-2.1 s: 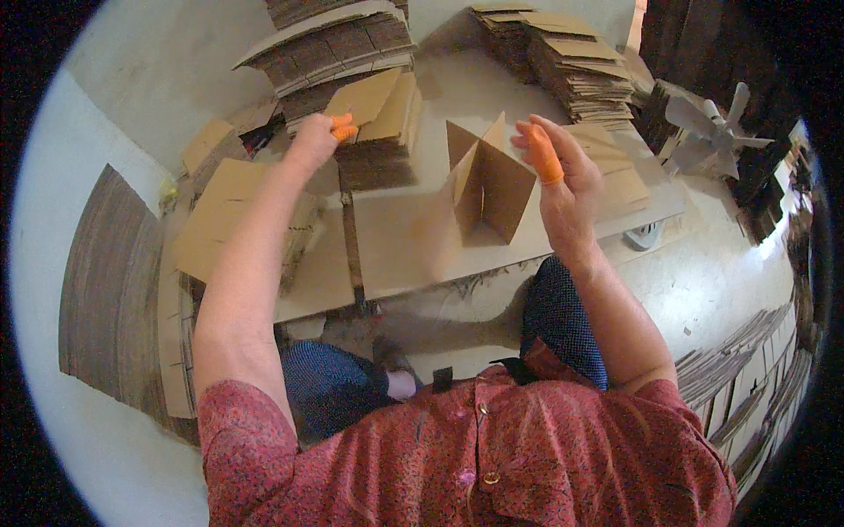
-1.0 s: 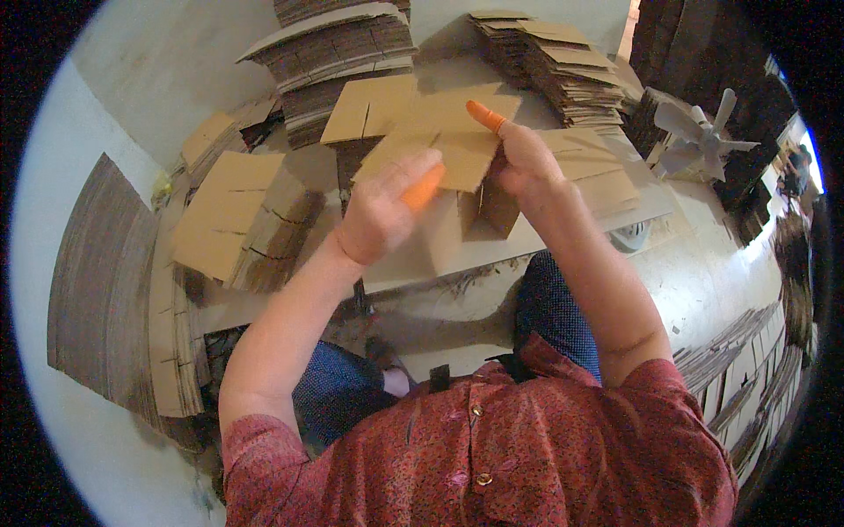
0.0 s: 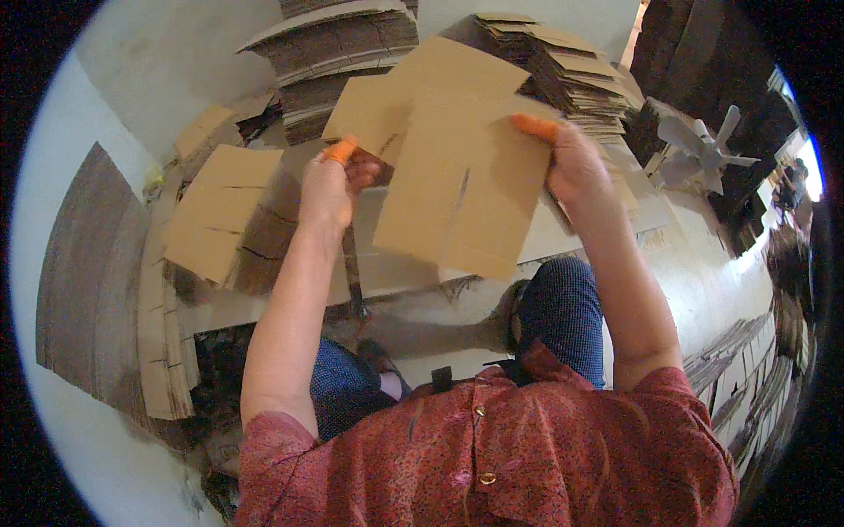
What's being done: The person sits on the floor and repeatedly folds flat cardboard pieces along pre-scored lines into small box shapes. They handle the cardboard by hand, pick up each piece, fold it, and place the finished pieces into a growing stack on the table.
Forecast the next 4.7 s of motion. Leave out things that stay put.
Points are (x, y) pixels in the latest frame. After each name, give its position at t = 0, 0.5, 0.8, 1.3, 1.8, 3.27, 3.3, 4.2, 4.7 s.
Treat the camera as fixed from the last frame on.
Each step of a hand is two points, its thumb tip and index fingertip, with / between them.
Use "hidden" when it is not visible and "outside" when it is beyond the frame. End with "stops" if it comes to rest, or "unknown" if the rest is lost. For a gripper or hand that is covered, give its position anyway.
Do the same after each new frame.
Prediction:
single-slot cardboard sheet: (503, 221) (503, 221) (503, 221) (516, 206) (528, 191) hidden hidden hidden hidden
double-slot cardboard sheet: (455, 216) (449, 225) (452, 227) (449, 240) (471, 216) hidden hidden hidden hidden
single-slot cardboard sheet: (464, 182) (513, 110) (535, 121) (503, 191) (495, 233) (590, 171) stops
single-slot cardboard sheet: (415, 86) (355, 112) (355, 112) (355, 112) (355, 112) (366, 100) (363, 98) (435, 205) (472, 198)
double-slot cardboard sheet: (222, 211) (222, 211) (222, 211) (222, 211) (222, 211) (222, 211) (222, 211) (222, 211) (234, 191)
left hand: (345, 137)/(357, 145) (435, 253)/(428, 239) (432, 253)/(427, 250) (435, 259)/(431, 250) (440, 256)/(442, 236) (347, 145)/(346, 116) (345, 145)/(344, 118) (385, 274)/(382, 235) (260, 218)/(250, 219)
right hand: (529, 115)/(514, 110) (588, 124)/(577, 98) (600, 123)/(588, 99) (544, 198)/(530, 176) (530, 233)/(544, 202) (553, 203)/(558, 181) (546, 202)/(551, 181) (481, 197)/(466, 197) (495, 235)/(489, 226)

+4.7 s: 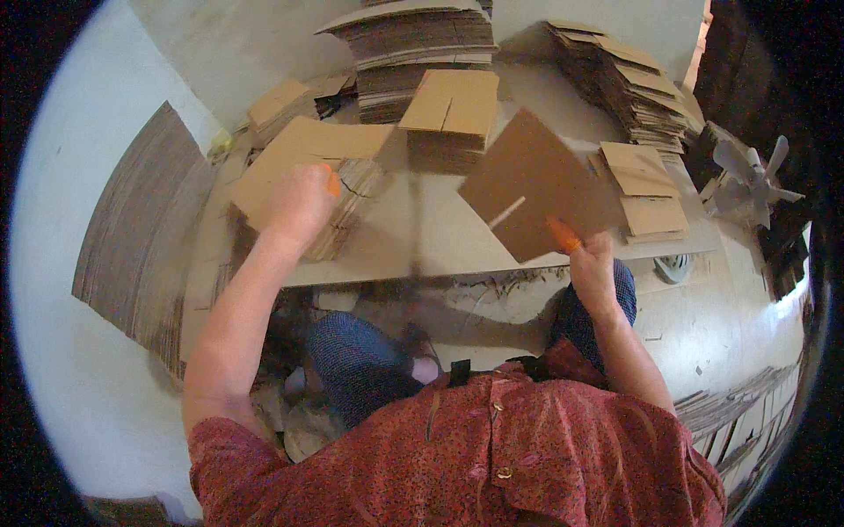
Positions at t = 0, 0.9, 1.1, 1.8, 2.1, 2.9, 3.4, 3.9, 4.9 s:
single-slot cardboard sheet: (538, 188) (547, 184) (553, 179) (581, 177) (591, 178) (591, 178) (591, 178) (591, 178) hidden
double-slot cardboard sheet: (310, 158) (473, 257) (488, 251) (541, 186) (554, 183) (531, 205) (533, 216) (555, 181) hidden
single-slot cardboard sheet: (451, 101) (451, 101) (451, 101) (462, 91) (465, 85) (620, 123) (576, 159) (557, 206) (648, 190)
left hand: (334, 186)/(323, 186) (494, 219)/(490, 213) (507, 221)/(504, 214) (449, 119)/(449, 101) (445, 105)/(447, 90) (519, 197)/(510, 175) (527, 211)/(529, 195) (489, 174)/(508, 172) (453, 138)/(449, 113)
right hand: (554, 228)/(550, 219) (567, 225)/(565, 212) (570, 225)/(575, 227) (584, 185)/(598, 179) (615, 157)/(609, 139) (643, 161)/(637, 152) (601, 205)/(595, 197) (604, 226)/(613, 211) (630, 209)/(634, 192)

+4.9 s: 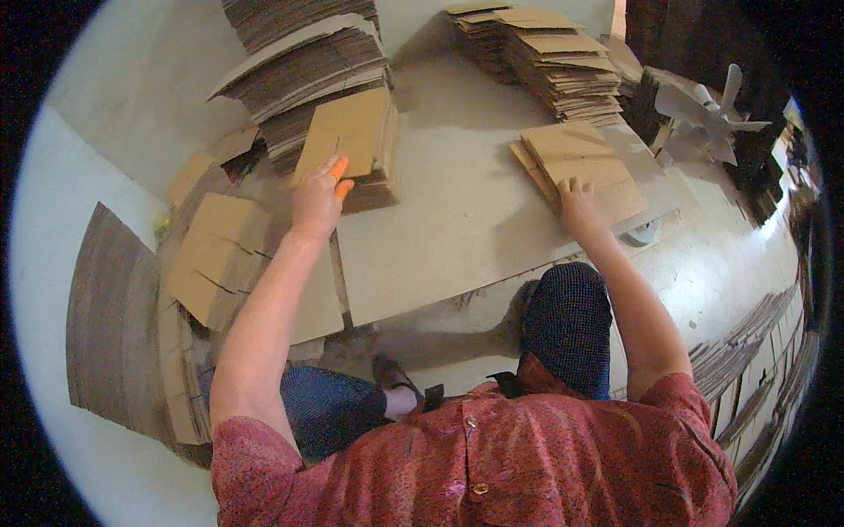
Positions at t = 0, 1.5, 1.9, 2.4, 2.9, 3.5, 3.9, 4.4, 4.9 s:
single-slot cardboard sheet: (584, 169) (560, 195) stops
single-slot cardboard sheet: (343, 134) (342, 227) (407, 197) (454, 206) (455, 246) (455, 246) (455, 246) (472, 222) (490, 197)
double-slot cardboard sheet: (211, 254) (210, 235) (344, 300) (422, 244) (430, 218) (430, 218) (420, 243) (429, 249) (446, 216)
single-slot cardboard sheet: hidden (333, 136) (333, 136) (333, 136) (342, 129) (449, 156) (478, 135) (479, 142) (459, 233)
left hand: (349, 180)/(339, 155) (247, 231)/(240, 235) (358, 250)/(357, 247) (366, 190)/(343, 161) (344, 158)/(340, 146) (408, 202)/(419, 169) (408, 242)/(404, 222) (416, 249)/(415, 231) (427, 251)/(424, 231)
right hand: (569, 194)/(569, 175) (426, 258)/(421, 235) (475, 234)/(473, 227) (480, 230)/(497, 237) (508, 184)/(517, 157) (491, 148)/(471, 140) (498, 186)/(491, 174) (499, 196)/(490, 180) (477, 251)/(475, 244)

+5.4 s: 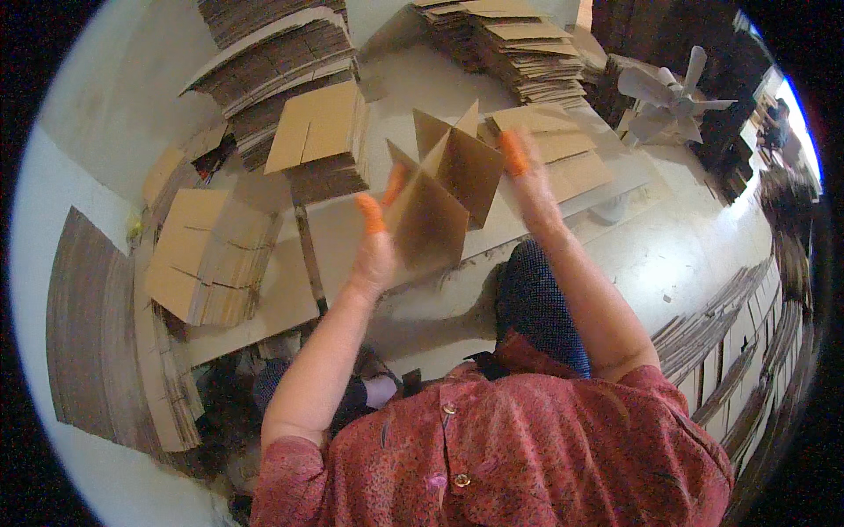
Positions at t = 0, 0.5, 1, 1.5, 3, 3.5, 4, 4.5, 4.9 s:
single-slot cardboard sheet: (430, 211) (522, 89) (551, 142) stops
single-slot cardboard sheet: (313, 126) (313, 126) (313, 124) (401, 184) (395, 184) (425, 183) (457, 165) (456, 172) (456, 172)
double-slot cardboard sheet: (186, 250) (186, 250) (186, 250) (186, 250) (352, 292) (388, 260) (413, 196) (411, 187) (411, 187)
single-slot cardboard sheet: hidden hidden hidden (309, 125) (309, 125) (309, 125) (309, 125) (336, 94) (482, 100)
left hand: (362, 193)/(416, 171) (433, 221)/(414, 171) (315, 160)/(311, 136) (369, 233)/(369, 199) (355, 252)/(355, 238) (389, 230)/(390, 217) (337, 151)/(317, 125) (327, 133)/(329, 112) (385, 199)/(371, 173)
right hand: (503, 152)/(505, 138) (557, 156)/(554, 111) (526, 174)/(526, 158) (433, 154)/(418, 161) (414, 229)/(410, 208) (444, 219)/(444, 209) (459, 187)/(464, 188) (484, 121)/(473, 108) (499, 131)/(490, 117)

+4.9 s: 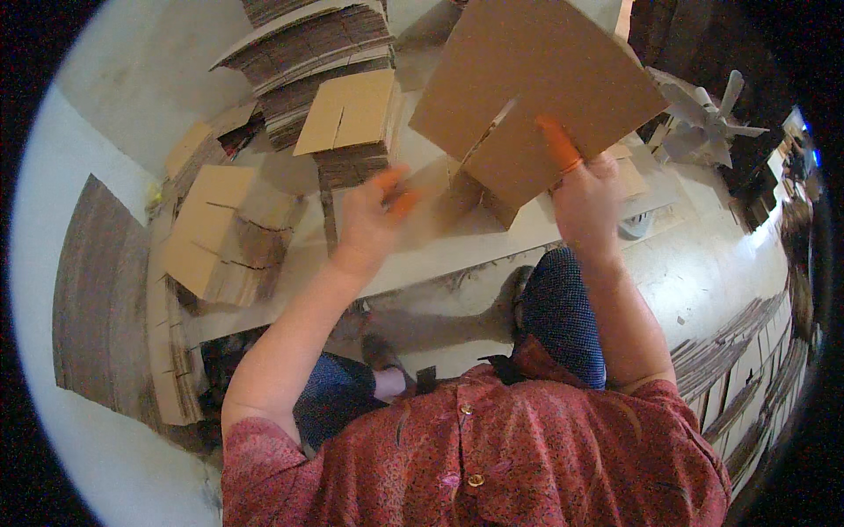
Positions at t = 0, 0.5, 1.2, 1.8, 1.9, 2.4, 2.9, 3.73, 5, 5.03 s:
single-slot cardboard sheet: (496, 204) (509, 185) (525, 160) hidden hidden hidden hidden hidden hidden hidden
double-slot cardboard sheet: (442, 204) (440, 213) (475, 173) hidden hidden hidden hidden hidden hidden hidden
single-slot cardboard sheet: (530, 103) (487, 148) (484, 204) (602, 62) (605, 97) (590, 147) stops
single-slot cardboard sheet: (347, 112) (347, 112) (347, 112) (347, 112) (347, 112) (351, 102) (426, 170) (432, 194) (440, 177) (439, 186)
double-slot cardboard sheet: (207, 228) (207, 228) (207, 228) (207, 228) (207, 228) (207, 228) (207, 228) (209, 193) (398, 232) (395, 246)
left hand: (419, 193)/(407, 165) (429, 202)/(431, 188) (401, 174)/(454, 163) (424, 199)/(400, 154) (388, 167)/(363, 127) (351, 139)/(348, 122) (389, 252)/(381, 208) (229, 199)/(222, 213) (390, 196)/(397, 205) (390, 196)/(399, 205)
right hand: (545, 137)/(536, 121) (496, 192)/(491, 191) (549, 155)/(544, 141) (617, 150)/(617, 109) (600, 156)/(599, 118) (533, 181)/(541, 162) (465, 174)/(453, 169) (465, 240)/(464, 217) (471, 214)/(485, 215) (471, 222)/(486, 216)

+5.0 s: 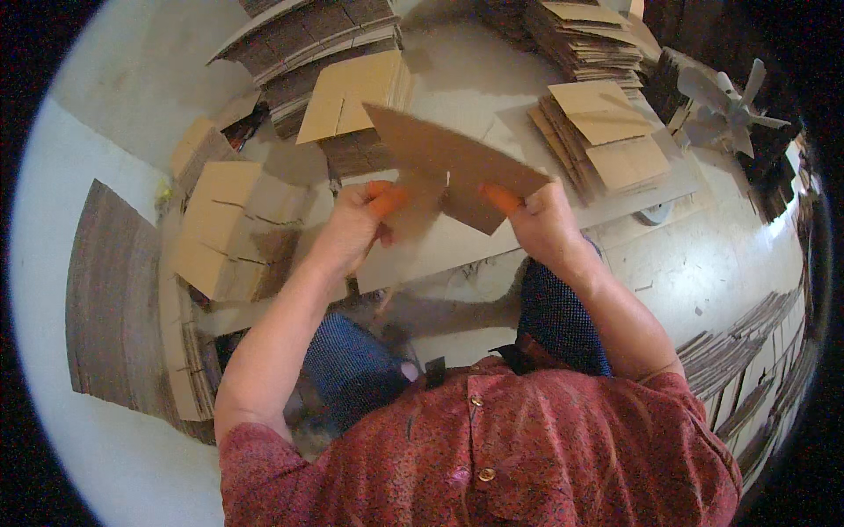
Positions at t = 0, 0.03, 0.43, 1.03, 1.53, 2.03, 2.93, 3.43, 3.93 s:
single-slot cardboard sheet: (455, 165) (454, 173) (491, 170) (485, 148) (485, 148) hidden hidden hidden hidden
double-slot cardboard sheet: (411, 224) (409, 239) (447, 198) (440, 171) (440, 171) (439, 200) hidden hidden hidden
single-slot cardboard sheet: (348, 95) (348, 95) (348, 95) (349, 92) (520, 76) (479, 136) (465, 186) (568, 83) (614, 132)
left hand: (402, 187)/(410, 195) (402, 187)/(412, 195) (379, 143)/(366, 116) (337, 109)/(335, 98) (424, 205)/(385, 158) (434, 215)/(431, 196) (410, 203)/(458, 163) (485, 246)/(489, 204) (367, 145)/(351, 112)
right hand: (489, 204)/(504, 204) (489, 212)/(505, 205) (508, 193)/(526, 203) (522, 120)/(534, 89) (555, 118)/(545, 104) (502, 177)/(494, 170) (478, 147)/(475, 160) (596, 157)/(589, 125) (587, 169)/(597, 150)

